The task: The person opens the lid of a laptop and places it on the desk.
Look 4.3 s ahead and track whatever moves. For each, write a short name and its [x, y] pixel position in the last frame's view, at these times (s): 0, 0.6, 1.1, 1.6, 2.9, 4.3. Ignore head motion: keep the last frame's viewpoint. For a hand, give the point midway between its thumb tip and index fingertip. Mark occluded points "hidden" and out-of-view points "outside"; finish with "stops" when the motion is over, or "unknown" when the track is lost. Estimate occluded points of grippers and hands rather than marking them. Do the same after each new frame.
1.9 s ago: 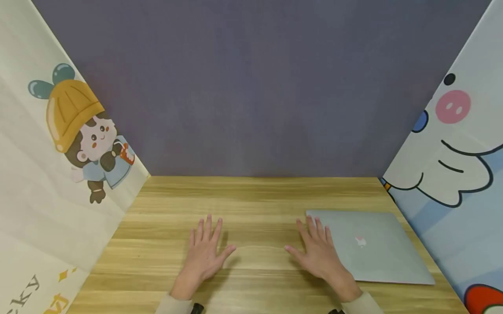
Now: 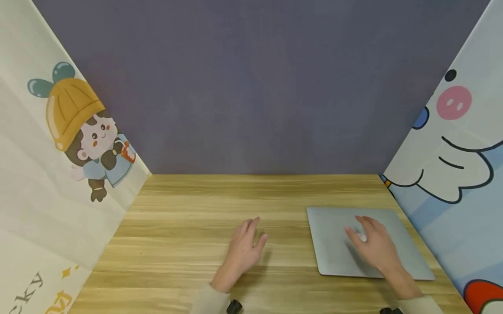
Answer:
silver laptop: [365, 241] [365, 241] [365, 241] [365, 241] [365, 241] [359, 250]
left hand: [264, 228] [281, 224] [290, 229] [298, 230] [313, 233] [320, 243]
right hand: [356, 225] [369, 226] [380, 226] [390, 227] [398, 231] [397, 245]

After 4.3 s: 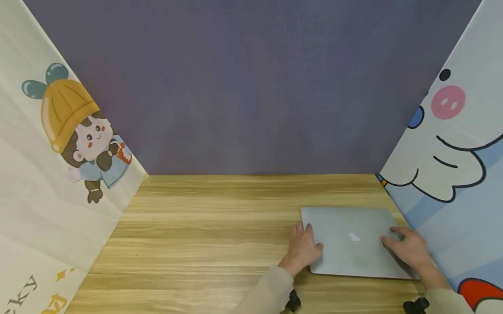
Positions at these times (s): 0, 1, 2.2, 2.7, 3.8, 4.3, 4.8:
silver laptop: [358, 241] [339, 241] [311, 242] [303, 242] [285, 242] [278, 242] [272, 241]
left hand: [319, 235] [301, 236] [275, 236] [267, 237] [248, 239] [242, 239] [236, 239]
right hand: [394, 234] [375, 237] [349, 241] [340, 241] [321, 243] [314, 243] [307, 242]

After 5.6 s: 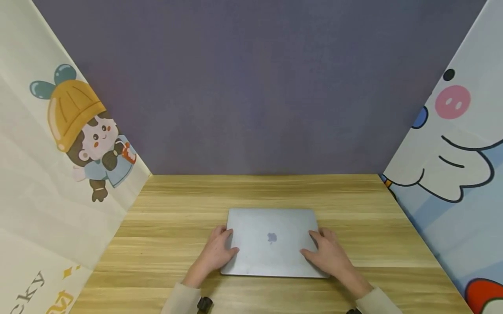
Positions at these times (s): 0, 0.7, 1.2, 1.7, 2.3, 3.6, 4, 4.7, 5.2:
left hand: [236, 242] [235, 256] stops
right hand: [309, 244] [306, 266] [306, 267] [307, 268] [308, 267] [287, 271] [287, 269] [289, 265] [290, 252]

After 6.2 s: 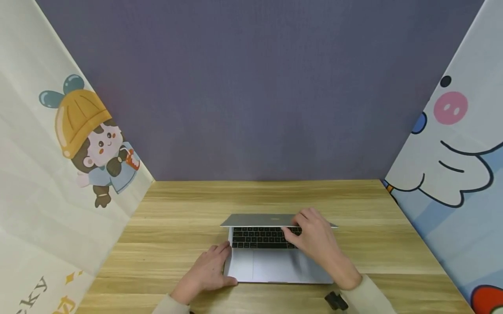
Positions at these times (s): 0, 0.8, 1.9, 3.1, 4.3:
silver laptop: [277, 246] [277, 244] [278, 237] [278, 230] [277, 225]
right hand: [292, 230] [289, 213] [286, 197] [283, 175] [281, 163]

